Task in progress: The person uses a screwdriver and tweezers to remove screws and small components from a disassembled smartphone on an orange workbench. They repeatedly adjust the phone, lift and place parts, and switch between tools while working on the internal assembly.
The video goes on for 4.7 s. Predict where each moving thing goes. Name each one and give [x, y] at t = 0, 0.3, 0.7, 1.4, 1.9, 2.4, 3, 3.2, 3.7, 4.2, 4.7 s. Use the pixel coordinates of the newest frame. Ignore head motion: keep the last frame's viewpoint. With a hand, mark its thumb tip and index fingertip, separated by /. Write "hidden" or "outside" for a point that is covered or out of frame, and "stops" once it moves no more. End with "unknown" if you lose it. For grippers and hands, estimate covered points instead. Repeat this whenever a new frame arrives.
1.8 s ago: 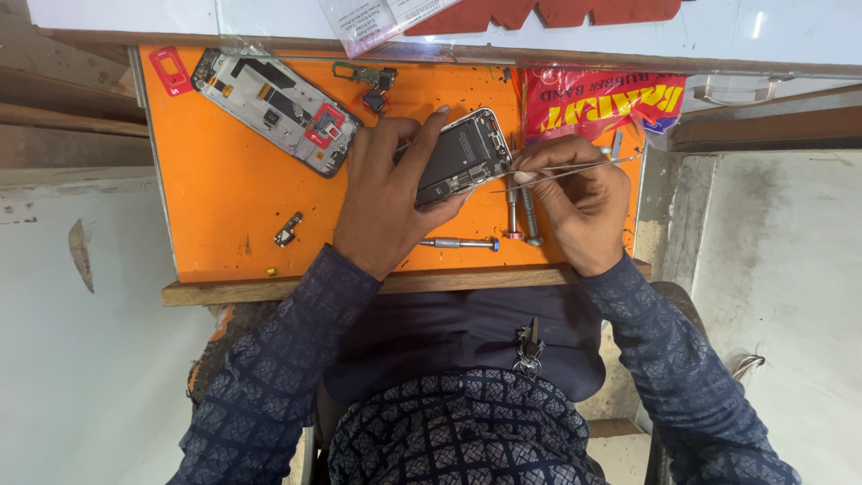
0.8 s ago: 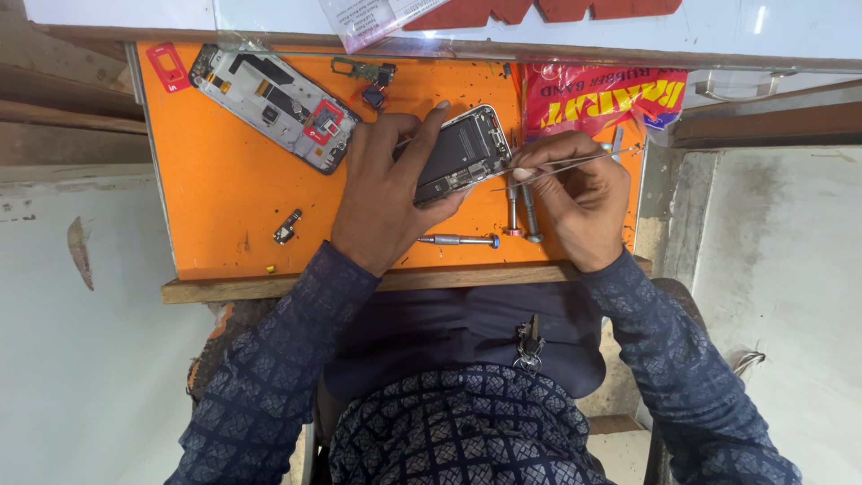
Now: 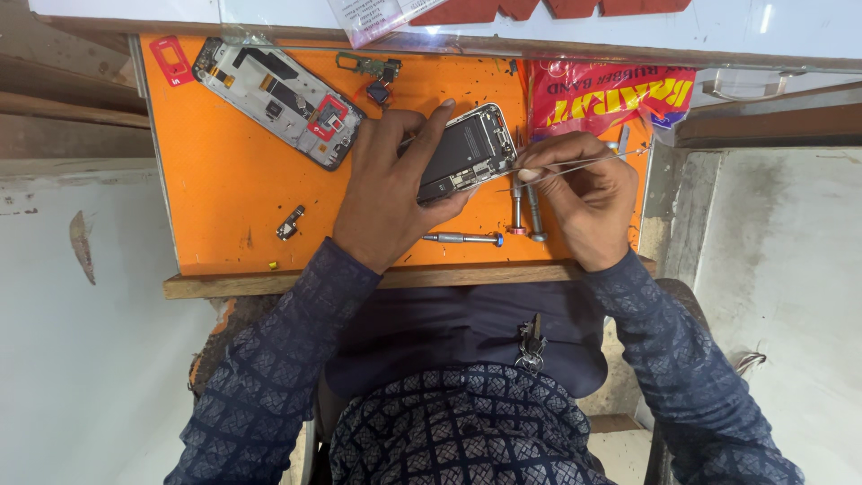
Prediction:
metal tweezers: [571, 164] [572, 163] [571, 164] [571, 165] [570, 161] [571, 162] [571, 160] [571, 157] [563, 164] [525, 204] [503, 216]
left hand: [463, 196]/[448, 105] [461, 197]/[451, 107] [463, 197]/[448, 107] [460, 198]/[447, 108] [458, 196]/[446, 104] [459, 192]/[444, 106] [459, 191]/[443, 107] [460, 193]/[442, 107] [455, 185]/[425, 108] stops
right hand: [530, 169]/[539, 164] [532, 170]/[541, 164] [533, 169]/[541, 162] [531, 169]/[537, 165] [528, 168]/[538, 161] [528, 167]/[540, 157] [527, 165]/[540, 156] [526, 164]/[538, 156] [533, 169]/[551, 138] [504, 199]/[508, 175] [492, 210]/[494, 183]

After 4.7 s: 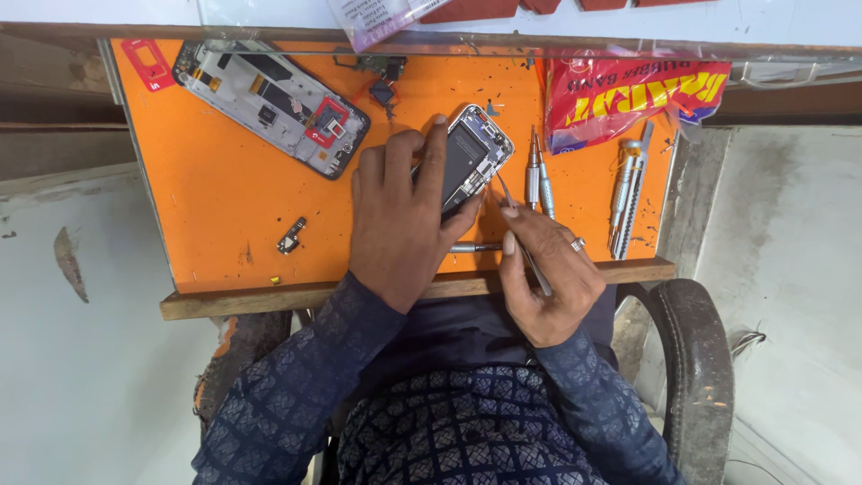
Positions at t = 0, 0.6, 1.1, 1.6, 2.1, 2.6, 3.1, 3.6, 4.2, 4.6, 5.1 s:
left hand: [474, 203]/[439, 120] [474, 206]/[440, 124] [474, 207]/[438, 127] [473, 206]/[437, 125] [472, 204]/[440, 125] [473, 205]/[441, 124] [475, 208]/[442, 124] [476, 221]/[462, 138] [475, 225]/[463, 143] [474, 213]/[469, 170] [477, 211]/[468, 181]

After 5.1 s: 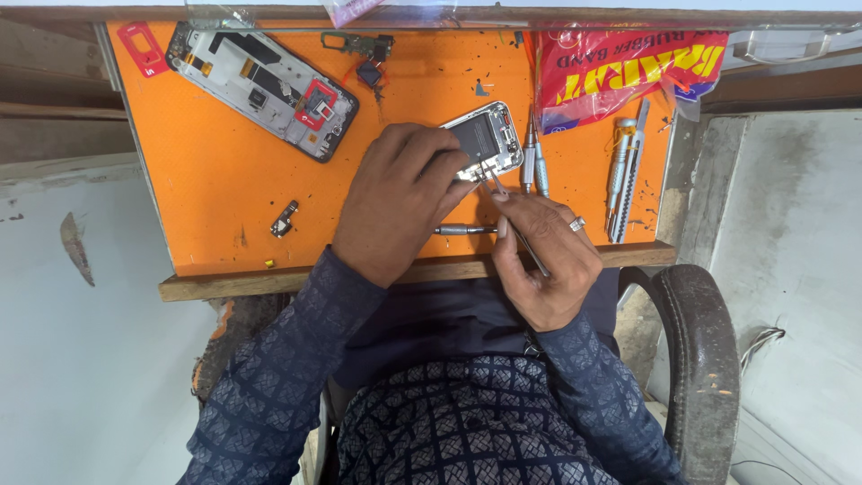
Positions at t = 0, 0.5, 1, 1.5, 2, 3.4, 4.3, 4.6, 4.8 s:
opened silver smartphone with black battery: [461, 148] [459, 148] [459, 147] [460, 147] [458, 146] [436, 156] [450, 147] stops
metal tweezers: [516, 225] [510, 225] [510, 226] [521, 226] [554, 223] [562, 207] [614, 191] [608, 186] [601, 185]
small metal shield plate: hidden hidden hidden hidden hidden [178, 48] [196, 53] stops
left hand: [468, 190]/[458, 159] [467, 192]/[458, 159] [467, 190]/[458, 157] [464, 190]/[458, 158] [457, 188]/[465, 163] [167, 89]/[162, 80] [436, 183]/[407, 132] [453, 203]/[431, 127] [448, 203]/[430, 116]
right hand: [503, 222]/[501, 197] [498, 223]/[498, 194] [496, 223]/[495, 196] [504, 220]/[506, 194] [537, 212]/[544, 185] [551, 190]/[556, 173] [590, 177]/[606, 163] [582, 189]/[606, 173] [563, 186]/[594, 167]

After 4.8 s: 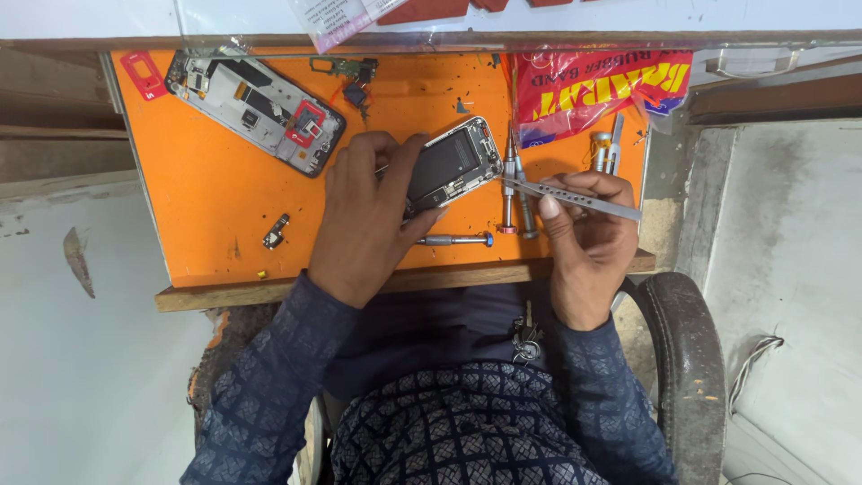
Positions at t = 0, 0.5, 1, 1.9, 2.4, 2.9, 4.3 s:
metal tweezers: [572, 197] [564, 189] [568, 178] [552, 155] stops
silver screwdriver with red cap: [508, 186] [508, 186] [508, 186] [529, 192] [526, 196] [525, 186] [487, 173]
left hand: [436, 216]/[416, 134] [433, 205]/[430, 120] [435, 203]/[428, 122] [432, 202]/[423, 123] [433, 204]/[420, 122] stops
right hand: [544, 198]/[573, 180] [561, 182]/[537, 197] [567, 185]/[589, 143] [532, 231]/[551, 235] [542, 206]/[556, 179] [529, 209]/[522, 155] [477, 189]/[470, 158]

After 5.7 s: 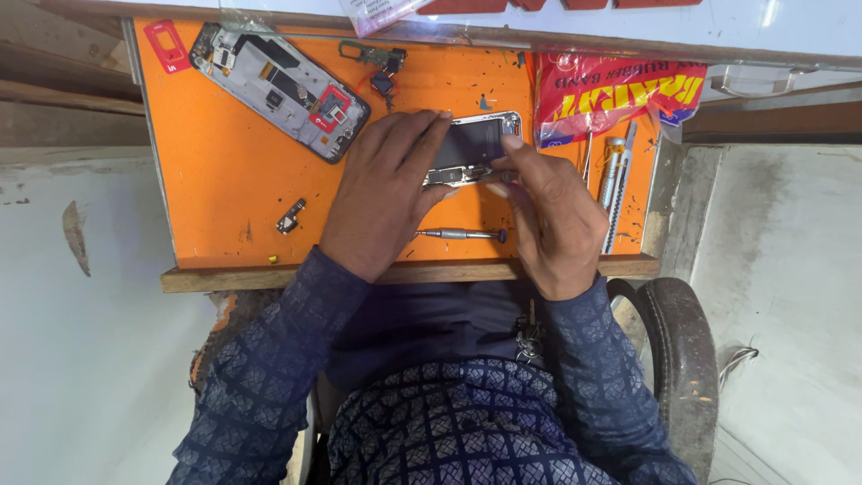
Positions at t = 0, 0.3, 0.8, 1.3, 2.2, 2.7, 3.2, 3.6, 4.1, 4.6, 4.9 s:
silver screwdriver with red cap: [509, 172] [526, 174] [530, 177] [559, 179] [543, 180] [539, 181] [560, 176] [555, 167] stops
left hand: [448, 200]/[443, 118] [452, 197]/[442, 123] [464, 197]/[459, 177] [343, 158]/[337, 146] [223, 98]/[219, 84] [219, 96]/[216, 85] [249, 90]/[244, 86] [453, 202]/[442, 129] [449, 200]/[448, 120] [449, 200]/[451, 125] [448, 198]/[452, 130]
right hand: [507, 179]/[515, 133] [533, 182]/[568, 135] [531, 181]/[578, 141] [549, 182]/[607, 145] [536, 173]/[596, 138] [532, 164]/[591, 125] [553, 179]/[610, 146] [553, 168]/[594, 145] [547, 167]/[584, 144] stops

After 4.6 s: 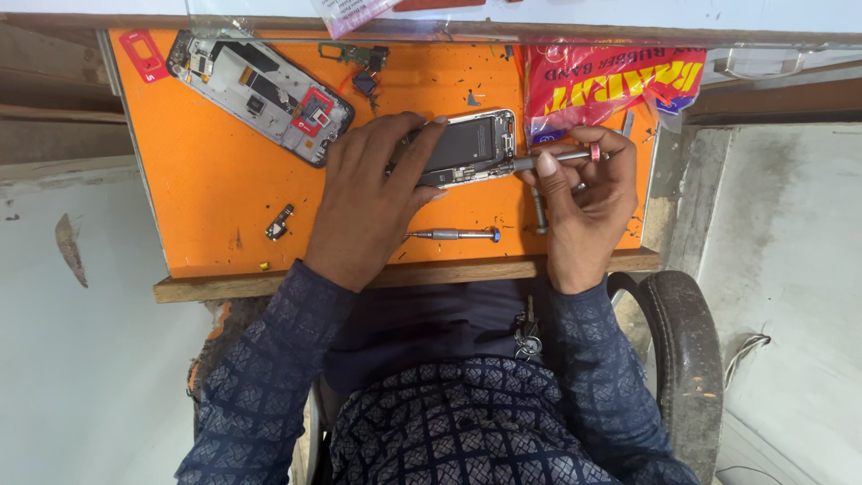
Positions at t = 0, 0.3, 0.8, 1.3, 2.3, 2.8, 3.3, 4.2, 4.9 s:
silver screwdriver with red cap: [544, 160] [543, 161] [569, 161] [493, 165] [485, 158] [472, 162] [470, 155] [468, 156] [483, 164]
left hand: [439, 199]/[437, 122] [438, 197]/[439, 127] [438, 196]/[433, 152] [437, 195]/[427, 166] [437, 197]/[424, 172] [438, 196]/[424, 172] [437, 197]/[424, 172] [439, 197]/[425, 171] [436, 195]/[437, 174]
right hand: [545, 157]/[577, 135] [545, 158]/[576, 135] [566, 156]/[606, 133] [476, 186]/[479, 170] [476, 183]/[475, 171] [485, 192]/[464, 173] [482, 193]/[468, 177] [478, 187]/[463, 172] [488, 192]/[469, 166]

